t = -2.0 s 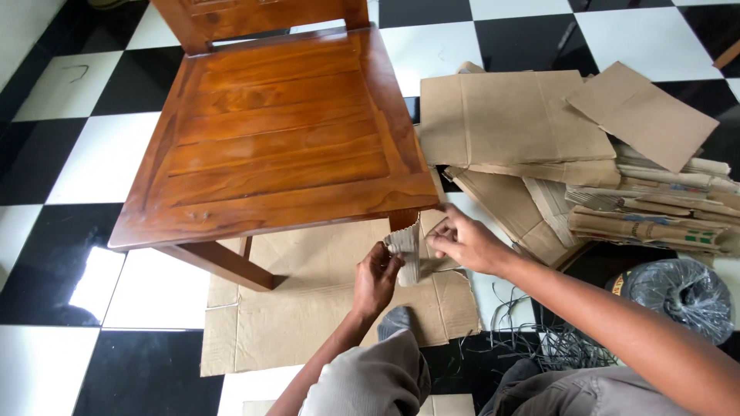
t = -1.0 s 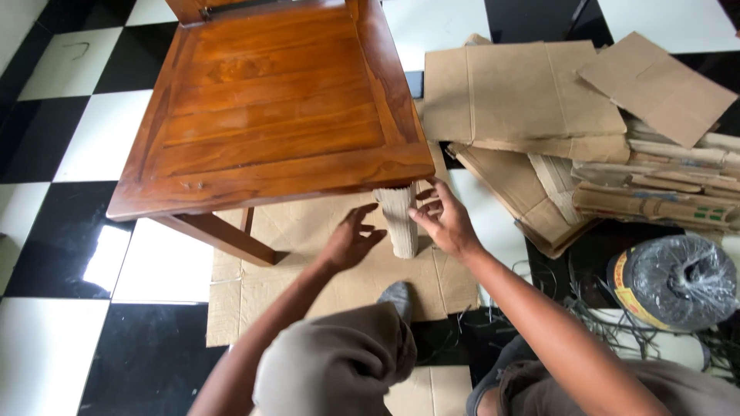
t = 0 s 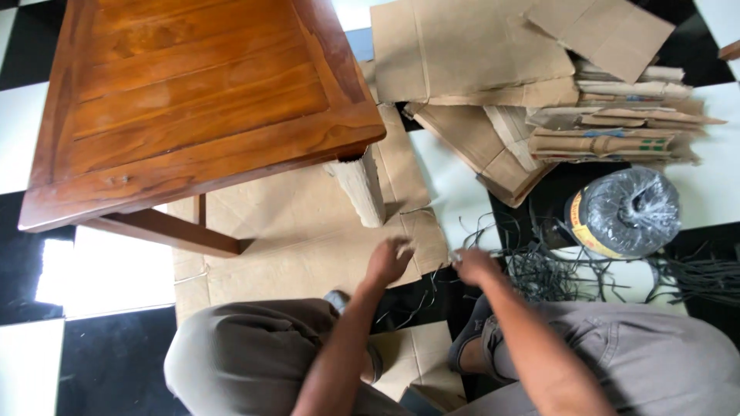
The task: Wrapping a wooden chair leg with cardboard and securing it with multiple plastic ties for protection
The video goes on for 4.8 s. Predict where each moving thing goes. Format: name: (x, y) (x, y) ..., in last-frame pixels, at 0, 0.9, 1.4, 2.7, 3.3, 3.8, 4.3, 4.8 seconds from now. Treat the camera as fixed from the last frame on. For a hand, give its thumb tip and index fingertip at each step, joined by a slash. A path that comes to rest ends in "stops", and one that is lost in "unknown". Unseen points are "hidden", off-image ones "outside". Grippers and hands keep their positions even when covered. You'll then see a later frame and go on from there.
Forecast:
black plastic tie: (453, 259) (457, 186) (442, 232) (364, 197) (379, 182) (363, 188) (347, 194) (350, 195)
left hand: (412, 252)/(409, 242) (432, 229)/(435, 227) (430, 221)/(431, 222) (366, 204)/(347, 183) (385, 193)/(349, 172) (376, 196)/(352, 172) (342, 181)/(350, 171) (345, 174)/(351, 170)
right hand: (454, 263)/(456, 255) (468, 196)/(466, 183) (458, 245)/(456, 244) (366, 197)/(378, 178) (367, 190)/(369, 179) (344, 199)/(362, 175) (343, 201)/(352, 174) (352, 205)/(357, 173)

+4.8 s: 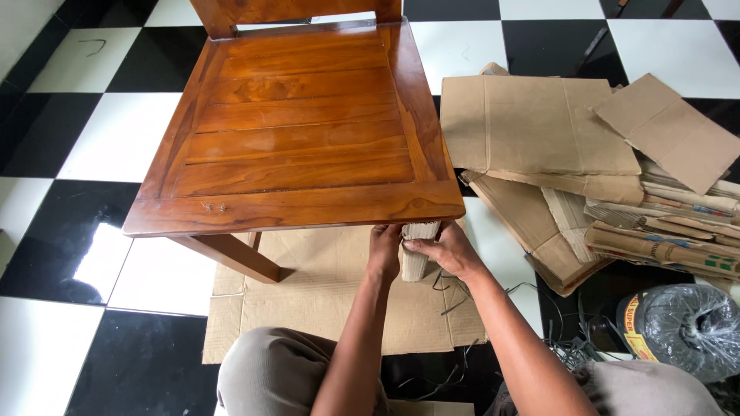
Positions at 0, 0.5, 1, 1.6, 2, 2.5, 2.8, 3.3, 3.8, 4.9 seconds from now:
black plastic tie: (404, 238) (409, 234) (441, 219) (432, 229) (416, 229) (397, 228) (389, 222) (402, 233) (414, 238) (412, 242)
left hand: (401, 217)/(407, 213) (411, 234)/(404, 215) (417, 232)/(406, 213) (417, 233)/(406, 215) (416, 238)/(406, 213) (387, 219)/(389, 214) (373, 232)/(378, 233) (407, 246)/(411, 245) (413, 250)/(418, 249) (392, 255)/(402, 251)
right hand: (407, 249)/(416, 219) (411, 247)/(418, 216) (449, 217)/(449, 222) (435, 236)/(427, 219) (410, 239)/(417, 209) (405, 237)/(414, 209) (400, 233)/(410, 216) (406, 235)/(422, 212) (435, 235)/(431, 227) (433, 229)/(432, 231)

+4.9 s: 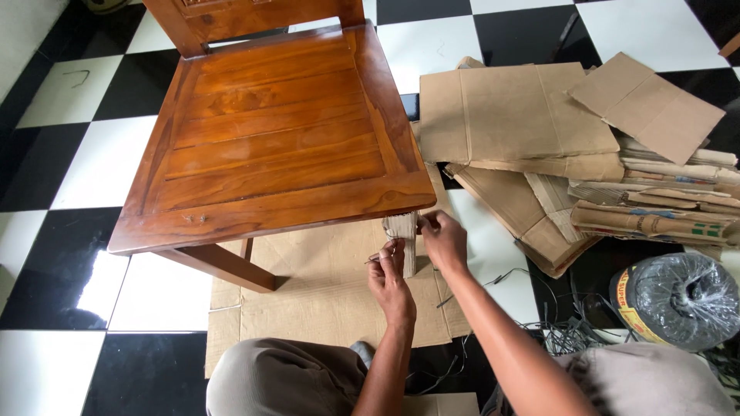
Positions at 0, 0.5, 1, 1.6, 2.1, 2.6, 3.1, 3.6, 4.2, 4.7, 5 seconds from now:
left hand: (381, 252)/(391, 247) (401, 251)/(404, 252) (405, 247)/(410, 252) (416, 252)/(413, 245) (417, 256)/(415, 250) (416, 256)/(401, 240) (407, 247)/(408, 245) (400, 245)/(402, 249) (381, 240)/(389, 238) (398, 240)/(399, 236) (404, 243)/(403, 235)
right hand: (420, 223)/(419, 225) (419, 241)/(417, 245) (417, 252)/(414, 257) (422, 238)/(421, 244) (401, 240)/(404, 240) (416, 238)/(413, 243) (413, 248)/(407, 246) (415, 247)/(409, 248) (411, 242)/(410, 245) (410, 240)/(410, 238) (413, 243)/(408, 244)

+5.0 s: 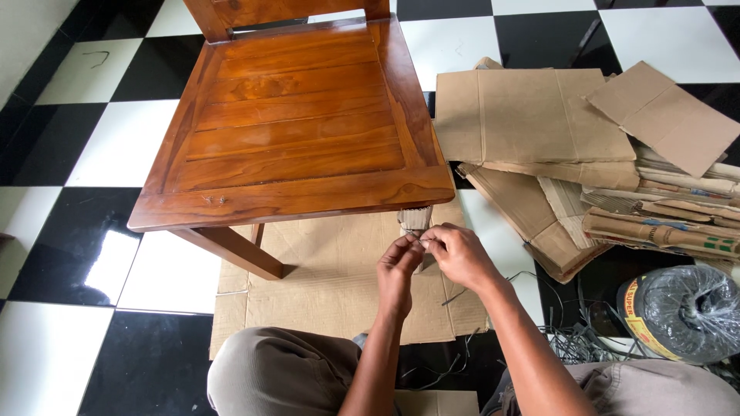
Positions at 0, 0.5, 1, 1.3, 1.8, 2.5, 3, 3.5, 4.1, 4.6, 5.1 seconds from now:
black plastic tie: (414, 231) (416, 236) (420, 231) (424, 231) (420, 229) (418, 233) (420, 232) (424, 230) stops
left hand: (420, 245)/(419, 237) (424, 247)/(420, 248) (424, 252)/(426, 254) (434, 258)/(434, 258) (419, 255)/(421, 255) (420, 247)/(420, 250) (419, 242)/(425, 235) (423, 238)/(429, 234) (422, 238)/(423, 235) stops
right hand: (429, 245)/(424, 246) (443, 247)/(437, 248) (441, 229)/(443, 229) (442, 229)/(442, 230) (442, 235)/(438, 233) (432, 238)/(426, 235) (432, 236)/(432, 239) (436, 236)/(433, 237) (437, 237)/(433, 238) (436, 237)/(441, 239) (432, 240)/(428, 237)

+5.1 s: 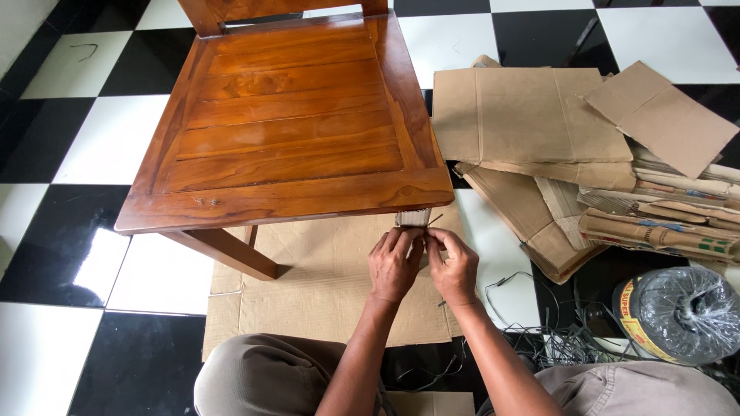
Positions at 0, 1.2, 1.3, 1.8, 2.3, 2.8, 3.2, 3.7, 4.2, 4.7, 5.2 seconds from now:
black plastic tie: (427, 225) (417, 229) (417, 229) (419, 230) (410, 219) stops
black plastic tie: hidden hidden hidden hidden hidden (481, 291) (481, 291) (479, 293) (503, 285) (499, 282) (461, 262)
left hand: (417, 237)/(420, 235) (416, 239)/(418, 235) (412, 238)/(414, 236) (406, 242)/(408, 235) (407, 242)/(403, 239) (429, 296)/(425, 288) (438, 312)/(435, 307) (440, 314)/(439, 308) (467, 310)/(465, 304) (502, 279)/(499, 279) (479, 269)/(474, 266)
right hand: (431, 236)/(426, 233) (425, 240)/(421, 234) (426, 240)/(422, 235) (438, 235)/(435, 237) (429, 253)/(424, 253) (487, 297)/(488, 294) (488, 309)/(492, 303) (482, 324)/(483, 308) (510, 282)/(504, 278) (503, 285)/(502, 283) (467, 277)/(468, 275)

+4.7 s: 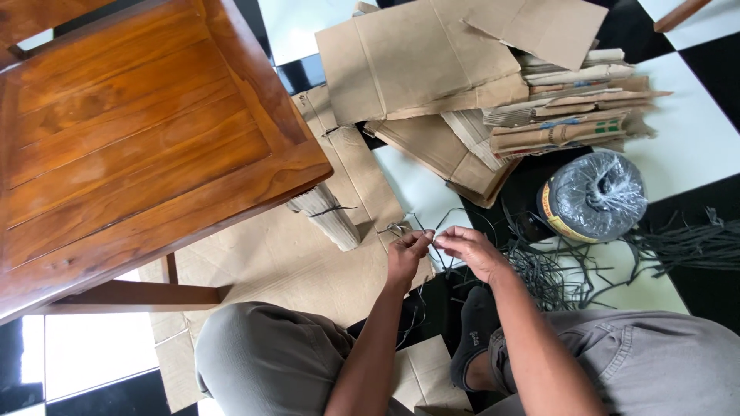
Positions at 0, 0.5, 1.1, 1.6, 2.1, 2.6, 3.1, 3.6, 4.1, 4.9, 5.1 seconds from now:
black plastic tie: (432, 237) (391, 231) (360, 242) (361, 221) (315, 200) (307, 202) (307, 218) (319, 225) (321, 231) stops
left hand: (433, 233)/(432, 234) (407, 233)/(403, 231) (354, 240)/(354, 244) (309, 234)/(311, 235) (315, 200)/(304, 187) (298, 209)/(295, 203) (302, 227)/(309, 229) (321, 230)/(322, 233) (332, 232)/(332, 234) (328, 234)/(329, 244) (328, 237)/(329, 239)
right hand: (437, 239)/(437, 236) (400, 244)/(402, 241) (367, 243)/(371, 244) (406, 199)/(409, 205) (333, 178)/(336, 178) (336, 184)/(337, 187) (340, 206)/(343, 210) (333, 226)/(337, 230) (336, 247)/(338, 251) (339, 238)/(337, 228) (341, 238)/(333, 230)

